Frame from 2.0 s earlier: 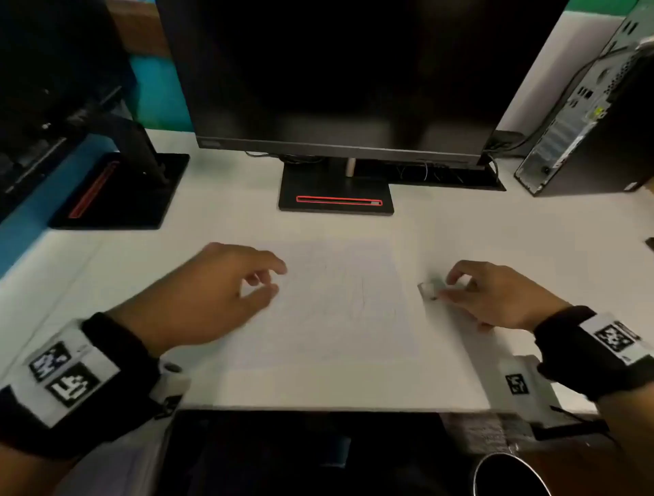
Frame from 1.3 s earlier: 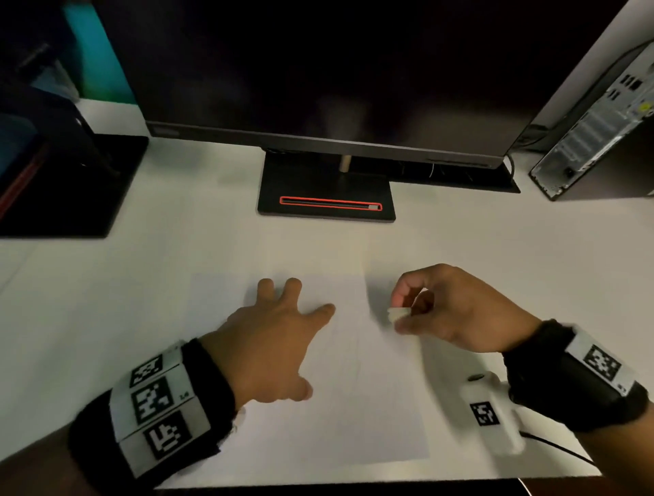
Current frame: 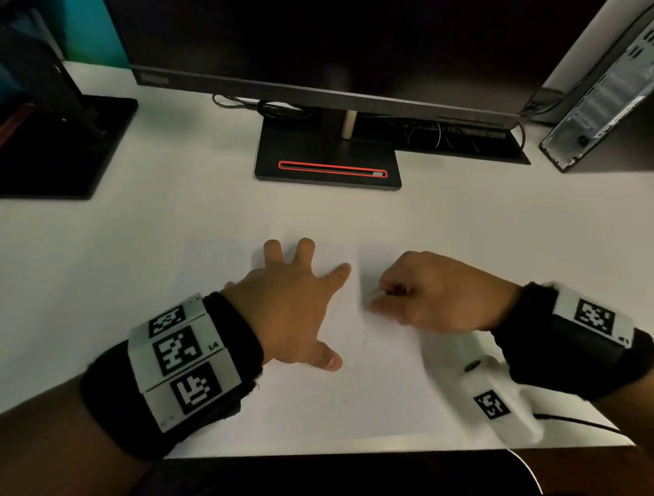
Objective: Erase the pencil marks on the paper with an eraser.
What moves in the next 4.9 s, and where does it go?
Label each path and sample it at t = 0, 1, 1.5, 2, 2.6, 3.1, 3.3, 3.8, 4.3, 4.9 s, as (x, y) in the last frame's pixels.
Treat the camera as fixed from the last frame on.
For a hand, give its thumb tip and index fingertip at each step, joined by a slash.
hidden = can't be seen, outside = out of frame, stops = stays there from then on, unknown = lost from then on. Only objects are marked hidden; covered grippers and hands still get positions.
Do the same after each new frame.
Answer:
small white eraser: (377, 297) (368, 304) (362, 300) (359, 293) (354, 294) hidden hidden hidden hidden hidden
left hand: (338, 365)/(347, 266) (336, 365)/(346, 267) (336, 363)/(346, 265) (336, 362)/(346, 267) (336, 364)/(346, 267) (334, 364)/(333, 264) stops
right hand: (374, 294)/(411, 303) (366, 299)/(408, 311) (361, 294)/(402, 307) (359, 290)/(397, 304) (357, 288)/(392, 306) (373, 281)/(404, 300) (376, 279)/(407, 294) (375, 273)/(400, 288) (381, 285)/(405, 301) (367, 270)/(389, 287)

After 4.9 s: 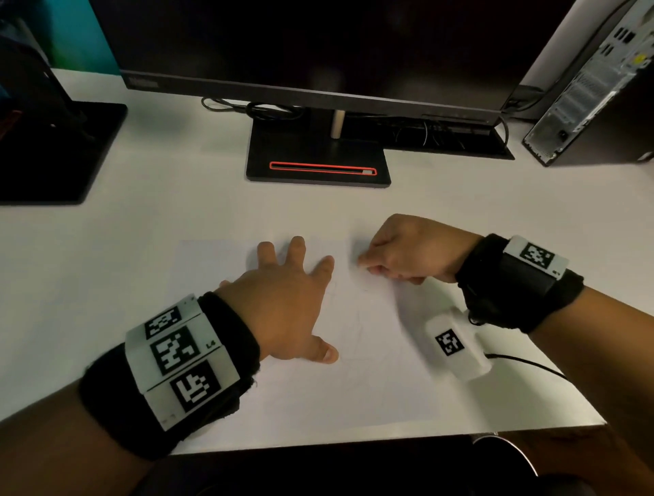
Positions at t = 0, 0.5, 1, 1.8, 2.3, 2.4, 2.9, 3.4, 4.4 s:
left hand: (331, 357)/(327, 259) (331, 357)/(327, 259) (332, 357)/(311, 258) (332, 357)/(312, 258) (331, 357)/(309, 253) (332, 357)/(309, 253) (331, 360)/(307, 256) (331, 360)/(309, 253) (335, 359)/(333, 259)
right hand: (360, 265)/(382, 280) (353, 266)/(378, 277) (350, 253)/(372, 267) (342, 245)/(365, 261) (334, 248)/(354, 266) (330, 250)/(355, 267) (337, 245)/(359, 264) (347, 250)/(374, 272) (349, 278)/(383, 294)

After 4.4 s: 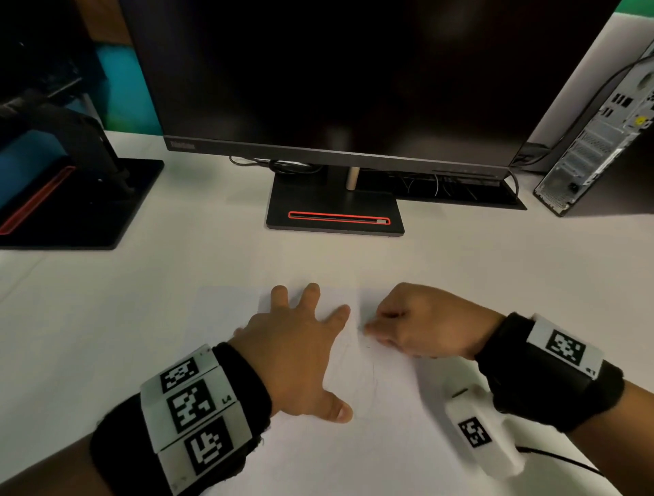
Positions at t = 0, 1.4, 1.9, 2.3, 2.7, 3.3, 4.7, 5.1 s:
small white eraser: hidden (403, 354) (397, 332) (380, 370) (387, 338) (376, 330) (367, 360) (389, 366)
left hand: (349, 416)/(348, 307) (361, 457)/(370, 326) (362, 464)/(370, 324) (362, 465)/(369, 325) (361, 464)/(367, 323) stops
right hand: (364, 327)/(399, 346) (400, 358)/(410, 363) (394, 336)/(419, 349) (378, 370)/(403, 379) (382, 342)/(412, 351) (372, 332)/(399, 344) (368, 361)/(394, 372) (382, 370)/(409, 377)

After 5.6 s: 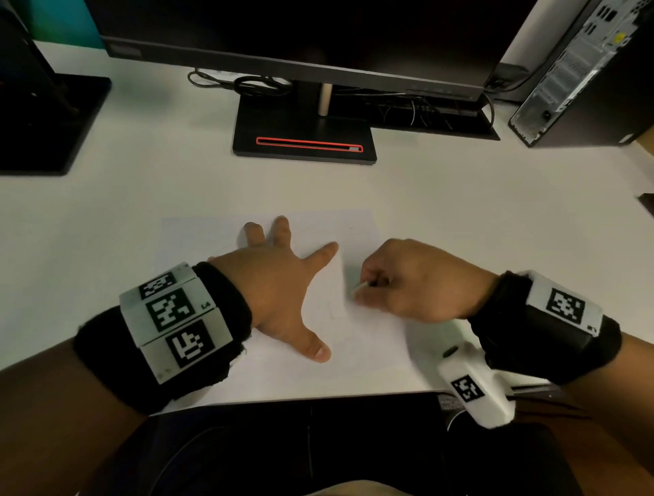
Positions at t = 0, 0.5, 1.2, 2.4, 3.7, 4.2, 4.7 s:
small white eraser: (361, 288) (353, 284) (361, 302) (389, 282) (384, 331) (379, 332) (383, 310)
left hand: (327, 359)/(334, 242) (326, 359)/(341, 244) (329, 361)/(351, 260) stops
right hand: (354, 289)/(380, 295) (347, 287)/(372, 293) (357, 300)/(381, 308) (382, 286)/(405, 295) (376, 330)/(401, 340) (372, 332)/(393, 343) (376, 312)/(396, 324)

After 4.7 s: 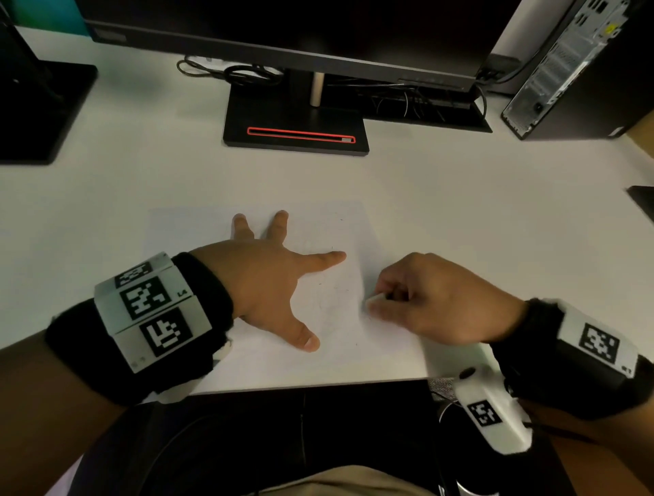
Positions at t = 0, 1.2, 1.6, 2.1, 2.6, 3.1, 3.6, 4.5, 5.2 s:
small white eraser: (374, 300) (370, 285) (350, 325) (353, 313) (350, 309) (362, 322) (350, 309) (346, 300) (341, 299)
right hand: (367, 301)/(387, 313) (363, 288)/(387, 301) (345, 323)/(375, 334) (348, 313)/(378, 331) (344, 310)/(371, 327) (352, 323)/(382, 338) (344, 311)/(374, 327) (340, 302)/(371, 319) (335, 303)/(366, 320)

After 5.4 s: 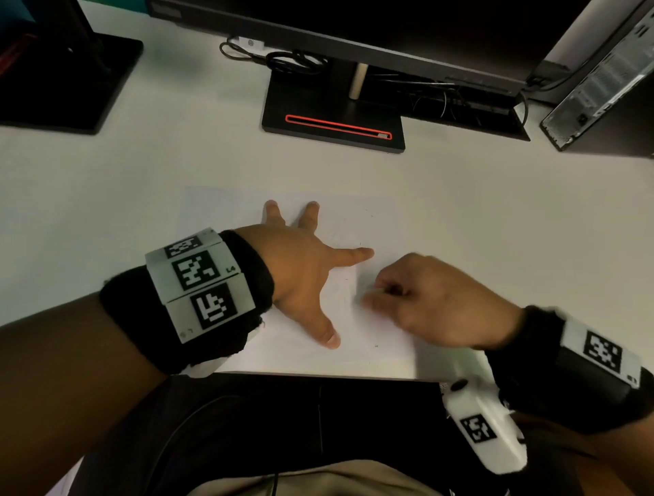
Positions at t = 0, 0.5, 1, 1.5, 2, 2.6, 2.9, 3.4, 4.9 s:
small white eraser: (372, 291) (356, 324) (359, 302) (362, 283) (354, 285) (352, 268) (348, 270) (359, 274) (345, 305)
left hand: (343, 340)/(369, 241) (325, 358)/(369, 244) (325, 359)/(368, 243) (327, 357)/(368, 241) (324, 359)/(366, 243) (324, 359)/(362, 247) (324, 361)/(358, 249) (321, 362)/(363, 234) (284, 351)/(320, 214)
right hand: (364, 292)/(395, 312) (351, 323)/(384, 341) (354, 303)/(383, 321) (357, 286)/(388, 305) (353, 289)/(387, 306) (350, 271)/(382, 289) (345, 272)/(379, 292) (351, 280)/(390, 300) (342, 294)/(333, 311)

